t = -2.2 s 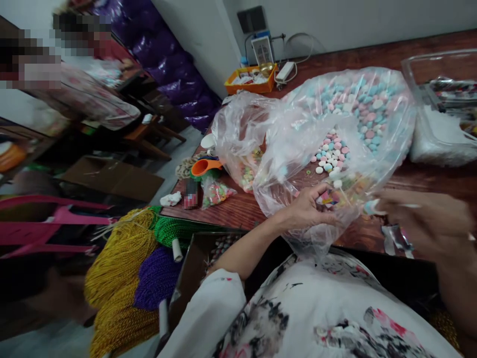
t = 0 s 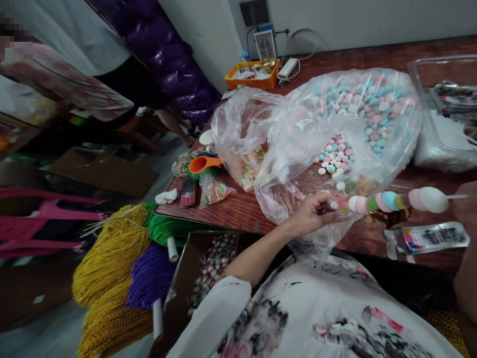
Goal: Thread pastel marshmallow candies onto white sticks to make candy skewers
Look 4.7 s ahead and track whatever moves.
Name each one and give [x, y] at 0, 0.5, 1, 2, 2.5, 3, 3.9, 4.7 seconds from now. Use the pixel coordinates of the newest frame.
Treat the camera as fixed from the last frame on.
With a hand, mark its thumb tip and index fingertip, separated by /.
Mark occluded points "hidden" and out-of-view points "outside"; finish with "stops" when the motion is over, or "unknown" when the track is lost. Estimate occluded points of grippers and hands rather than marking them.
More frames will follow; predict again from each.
marshmallow candy skewer: hidden [353, 207] [340, 209] [329, 204] [327, 226] [308, 249] [325, 234] [343, 221]
clear printed candy wrapper: [340, 204] [341, 208] [337, 211] [327, 207] [325, 230] [307, 250] [325, 236] [341, 224]
left hand: [350, 220]/[341, 210] [354, 230]/[352, 207] [365, 230]/[354, 215] [342, 198]/[336, 203] [344, 212]/[337, 220] [340, 247]/[322, 250] [336, 236]/[335, 241] [352, 223]/[350, 225]

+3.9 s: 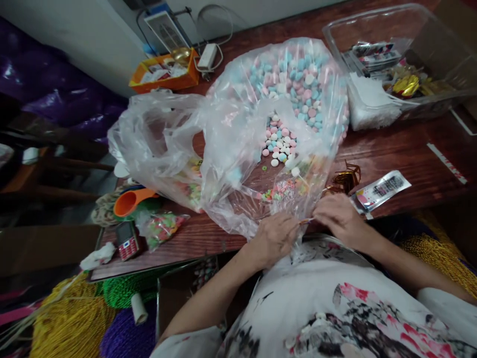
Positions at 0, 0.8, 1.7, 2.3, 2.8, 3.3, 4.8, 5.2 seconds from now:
marshmallow candy skewer: [287, 232] [299, 212] [299, 211] [304, 212] [288, 254] [286, 265] [239, 260] hidden
clear printed candy wrapper: [287, 234] [298, 216] [297, 217] [302, 218] [286, 255] [284, 264] [239, 260] hidden
gold twist tie: hidden [345, 171] [310, 204] [314, 207] [308, 235] [312, 269] hidden hidden
left hand: [297, 229]/[300, 233] [307, 211]/[308, 213] [306, 211]/[309, 218] [311, 215]/[310, 219] [307, 256]/[307, 253] [306, 284]/[308, 275] [225, 259]/[241, 253] [216, 284]/[221, 274]
right hand: [320, 209]/[318, 215] [347, 181]/[345, 183] [314, 215]/[317, 209] [308, 214]/[313, 208] [321, 255]/[311, 257] [313, 264]/[309, 265] unknown

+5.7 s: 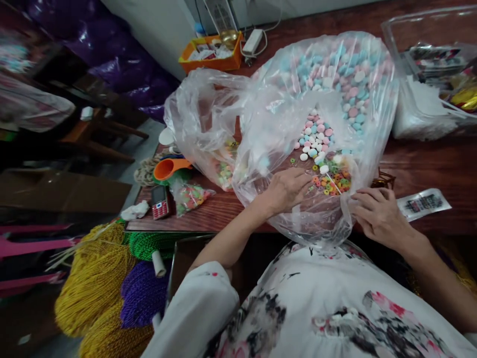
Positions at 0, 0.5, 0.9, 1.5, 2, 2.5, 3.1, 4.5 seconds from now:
clear printed candy wrapper: hidden [405, 207] [406, 206] [415, 206] [422, 202] [401, 206] [322, 208] [319, 206]
stack of printed candy wrappers: [421, 205] [404, 208] [414, 208] [422, 210] [418, 214] [429, 205] [422, 227] [422, 227]
left hand: [311, 184]/[310, 184] [337, 223]/[339, 224] [398, 239]/[388, 236] [394, 221]/[382, 218] [427, 205]/[421, 207] [422, 212]/[396, 215] [329, 199]/[316, 215] [318, 219]/[307, 219]
right hand: [357, 211]/[349, 210] [423, 198]/[430, 197] [431, 199]/[432, 204] [419, 205]/[416, 206] [437, 210]/[434, 207] [398, 217]/[396, 212] [336, 217]/[333, 202] [330, 210]/[329, 197]

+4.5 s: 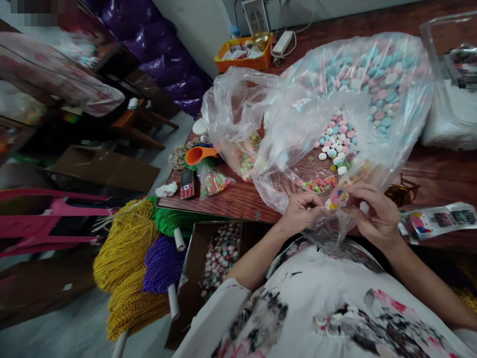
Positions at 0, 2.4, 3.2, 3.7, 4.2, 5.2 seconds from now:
marshmallow candy skewer: hidden hidden [348, 199] [344, 200] [337, 200] [339, 204]
clear printed candy wrapper: [334, 202] [325, 189] [338, 207] [336, 204] [335, 202] [336, 207]
left hand: [333, 213]/[321, 213] [326, 197]/[312, 200] [360, 231]/[349, 204] [364, 223]/[350, 197] [347, 224]/[342, 205] [355, 235]/[344, 215]

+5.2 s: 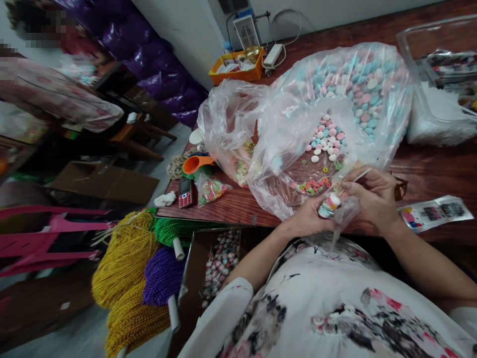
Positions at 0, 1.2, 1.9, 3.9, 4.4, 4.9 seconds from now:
marshmallow candy skewer: [331, 204] [333, 205] [330, 208] [312, 198] [325, 230] [329, 227]
clear printed candy wrapper: [329, 207] [332, 207] [330, 210] [317, 201] [327, 234] [328, 228]
left hand: [346, 233]/[337, 215] [344, 231]/[339, 215] [341, 222]/[337, 205] [315, 196]/[320, 206] [346, 221]/[346, 229] [329, 213]/[330, 218]

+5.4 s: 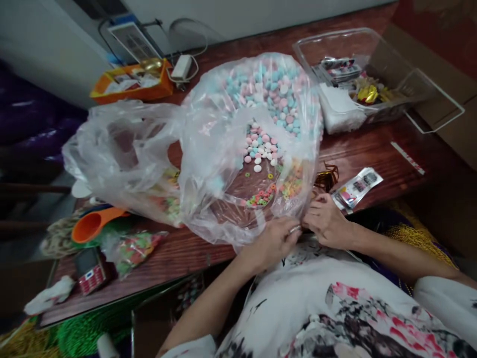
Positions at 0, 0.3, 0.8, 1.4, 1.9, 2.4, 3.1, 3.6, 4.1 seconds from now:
marshmallow candy skewer: [289, 233] [286, 220] [279, 220] [278, 210] [276, 217] [282, 216] [266, 264] [265, 255] [257, 187]
clear printed candy wrapper: [292, 236] [290, 227] [285, 225] [283, 217] [282, 227] [285, 227] [267, 266] [264, 257] [259, 191]
gold twist tie: hidden hidden [327, 172] [328, 149] [281, 209] [291, 207] [289, 246] [288, 257] [269, 218]
left hand: [301, 232]/[302, 238] [292, 222]/[298, 224] [287, 221]/[289, 220] [287, 207]/[289, 208] [280, 213]/[284, 220] [286, 215]/[290, 220] [289, 273]/[288, 264] [268, 258]/[268, 238] [279, 201]/[279, 200]
right hand: [307, 222]/[307, 229] [335, 185]/[331, 185] [329, 165]/[324, 169] [332, 163]/[325, 159] [287, 212]/[272, 209] [288, 215]/[292, 215] [305, 262]/[295, 264] [291, 255]/[292, 260] [271, 212]/[271, 220]

